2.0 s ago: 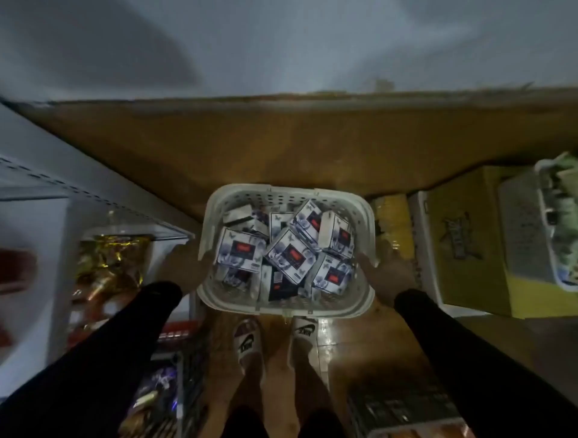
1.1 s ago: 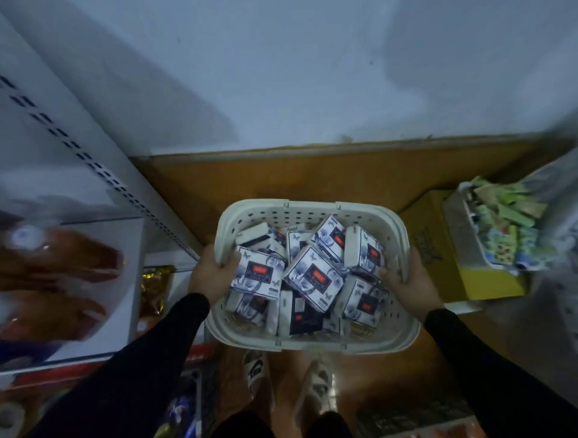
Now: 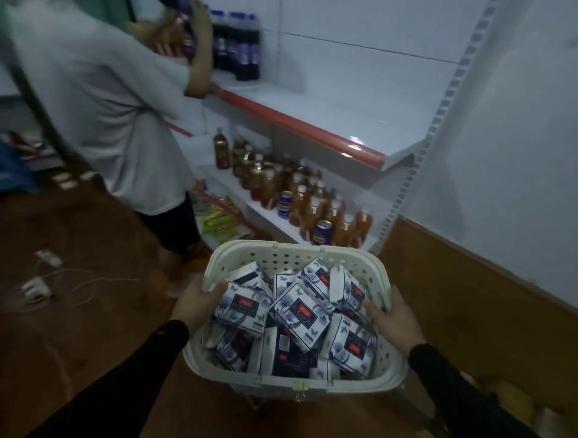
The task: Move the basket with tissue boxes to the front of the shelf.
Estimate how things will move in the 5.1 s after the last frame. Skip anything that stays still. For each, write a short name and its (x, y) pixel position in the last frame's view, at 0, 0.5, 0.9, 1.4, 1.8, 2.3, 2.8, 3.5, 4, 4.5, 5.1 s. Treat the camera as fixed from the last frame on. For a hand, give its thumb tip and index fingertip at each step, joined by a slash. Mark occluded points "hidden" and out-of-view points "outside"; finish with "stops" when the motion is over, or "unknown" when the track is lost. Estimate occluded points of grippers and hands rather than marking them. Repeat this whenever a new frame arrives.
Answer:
white plastic basket: (296, 316) outside outside outside outside outside outside outside outside outside outside
blue and white tissue box: (300, 316) (94, 305) (8, 274) outside outside outside outside outside outside outside outside
blue and white tissue box: (349, 291) (148, 262) (50, 231) outside outside outside outside outside outside outside outside
blue and white tissue box: (317, 278) (100, 261) (2, 234) outside outside outside outside outside outside outside outside
blue and white tissue box: (243, 308) outside outside outside outside outside outside outside outside outside outside
blue and white tissue box: (286, 285) (93, 283) outside outside outside outside outside outside outside outside outside
left hand: (227, 279)/(222, 278) outside outside outside outside outside outside outside outside outside outside
right hand: (366, 303)/(374, 295) (161, 266)/(176, 254) (70, 231)/(81, 223) outside/(9, 183) outside outside outside outside outside outside outside

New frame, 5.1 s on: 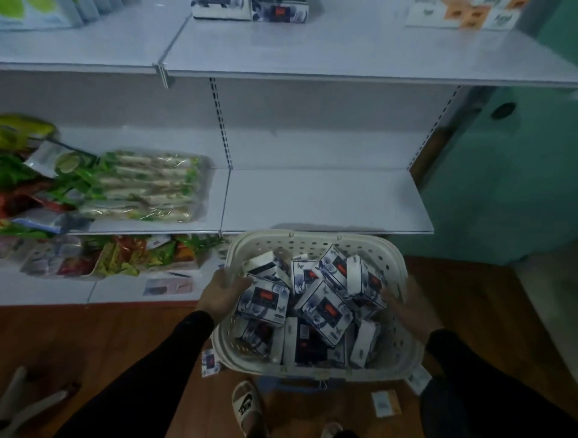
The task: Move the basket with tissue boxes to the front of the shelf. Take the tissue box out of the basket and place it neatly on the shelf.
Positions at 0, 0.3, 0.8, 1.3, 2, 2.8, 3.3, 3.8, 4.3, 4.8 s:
white plastic basket: (316, 305) (313, 264) (332, 240) (333, 240) (329, 225) stops
blue and white tissue box: (323, 312) (321, 290) (328, 273) (327, 274) (323, 274) (326, 197) (331, 76) (265, 38) (241, 28) outside
blue and white tissue box: (366, 280) (358, 261) (360, 244) stops
blue and white tissue box: (335, 266) (330, 247) (334, 232) stops
blue and white tissue box: (264, 301) (268, 279) (278, 264) stops
blue and white tissue box: (305, 275) (305, 258) (310, 244) (309, 245) (315, 248) stops
left hand: (253, 274)/(239, 272) (258, 259)/(245, 256) (262, 248)/(247, 247) (257, 249)/(241, 240) (302, 254)/(296, 250) (316, 184)/(307, 180) (314, 83)/(332, 39) (254, 57)/(248, 18) (268, 33)/(252, 18) outside
right hand: (378, 287)/(391, 277) (371, 267)/(378, 264) (373, 250)/(379, 245) (369, 250)/(385, 247) (326, 263)/(338, 257) (340, 193)/(339, 189) (353, 47)/(343, 66) (352, 55)/(362, 41) (335, 50)/(346, 37) (328, 48)/(341, 33)

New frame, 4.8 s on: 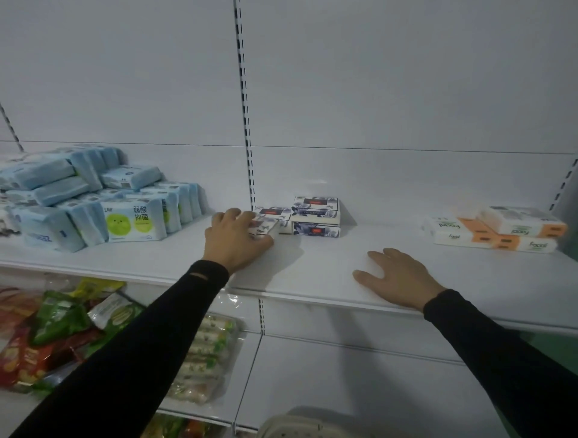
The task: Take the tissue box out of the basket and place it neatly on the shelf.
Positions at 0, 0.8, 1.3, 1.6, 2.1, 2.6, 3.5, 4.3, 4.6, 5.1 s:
blue and white tissue box: (253, 228) (220, 224) (230, 215) stops
blue and white tissue box: outside outside outside outside outside outside outside (269, 260) (261, 255) (300, 244)
left hand: (268, 234)/(253, 214) (229, 232)/(226, 215) (241, 224)/(239, 207) (239, 223)/(237, 201) (288, 277)/(287, 253) outside outside/(381, 424) (258, 274)/(262, 250) (250, 271)/(253, 242) (313, 256)/(307, 235)
right hand: (355, 272)/(369, 252) (344, 264)/(360, 247) (339, 262)/(359, 247) (343, 264)/(359, 246) (357, 262)/(362, 247) outside outside/(420, 431) (339, 255)/(346, 244) (349, 264)/(363, 246) (347, 267)/(359, 249)

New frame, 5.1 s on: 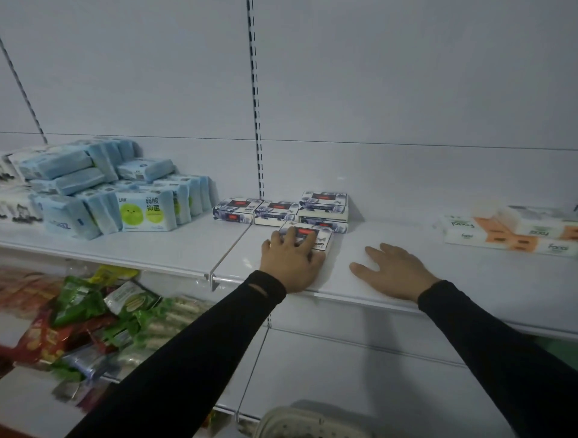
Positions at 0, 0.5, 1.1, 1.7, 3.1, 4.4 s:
blue and white tissue box: (305, 238) (323, 231) (322, 235) stops
blue and white tissue box: outside outside outside outside (364, 416) (249, 254)
left hand: (318, 251)/(313, 230) (337, 243)/(328, 225) (337, 246)/(328, 233) (313, 285)/(307, 261) (343, 401)/(335, 395) (252, 268)/(248, 246)
right hand: (352, 263)/(366, 245) (362, 264)/(373, 246) (362, 264)/(374, 246) (388, 288)/(389, 267) (381, 417)/(384, 405) (350, 275)/(365, 256)

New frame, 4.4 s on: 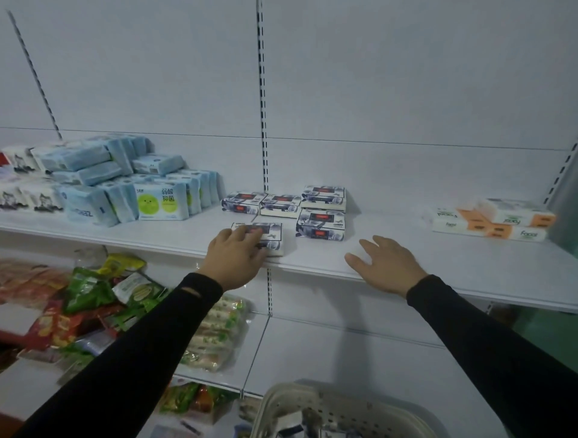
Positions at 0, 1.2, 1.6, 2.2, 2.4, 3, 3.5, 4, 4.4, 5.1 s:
blue and white tissue box: (258, 238) (275, 217) stops
blue and white tissue box: outside outside outside outside outside outside (301, 349) (237, 234) (210, 225) (233, 214)
left hand: (263, 248)/(258, 230) (279, 226)/(284, 223) (279, 218)/(279, 212) (303, 335)/(301, 313) (302, 408)/(295, 383) outside (294, 373)/(300, 337) (223, 249)/(228, 224) (206, 234)/(209, 216) (232, 217)/(233, 218)
right hand: (348, 255)/(361, 240) (347, 259)/(360, 243) (347, 260)/(360, 244) (343, 365)/(342, 337) (332, 415)/(331, 387) outside (315, 339)/(318, 340) (317, 256)/(317, 260) (344, 244)/(357, 233) (341, 249)/(357, 237)

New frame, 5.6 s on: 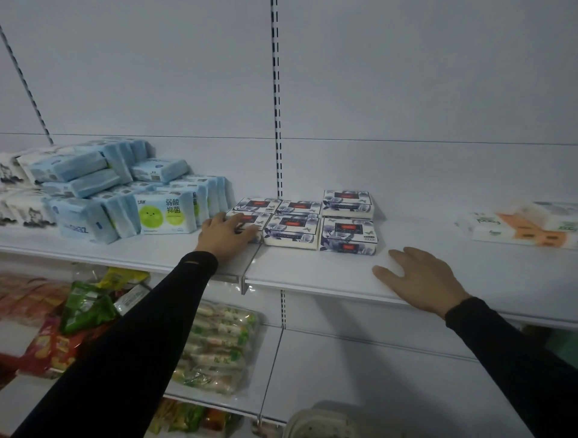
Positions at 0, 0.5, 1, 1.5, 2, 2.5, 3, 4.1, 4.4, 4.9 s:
blue and white tissue box: outside outside outside outside (364, 377) (278, 244) (289, 197) (302, 199) (305, 199) (321, 215)
left hand: (253, 226)/(246, 219) (279, 275)/(278, 260) outside outside (355, 399)/(349, 372) (260, 271)/(257, 241) (284, 205)/(279, 189) (294, 206)/(290, 186) (295, 204)/(289, 188) (363, 360)/(355, 328)
right hand: (376, 266)/(390, 250) (386, 295)/(386, 274) outside/(406, 437) outside (384, 371)/(380, 359) (397, 249)/(390, 243) (396, 263)/(408, 247) (394, 263)/(407, 246) (397, 260)/(407, 246) (424, 349)/(415, 321)

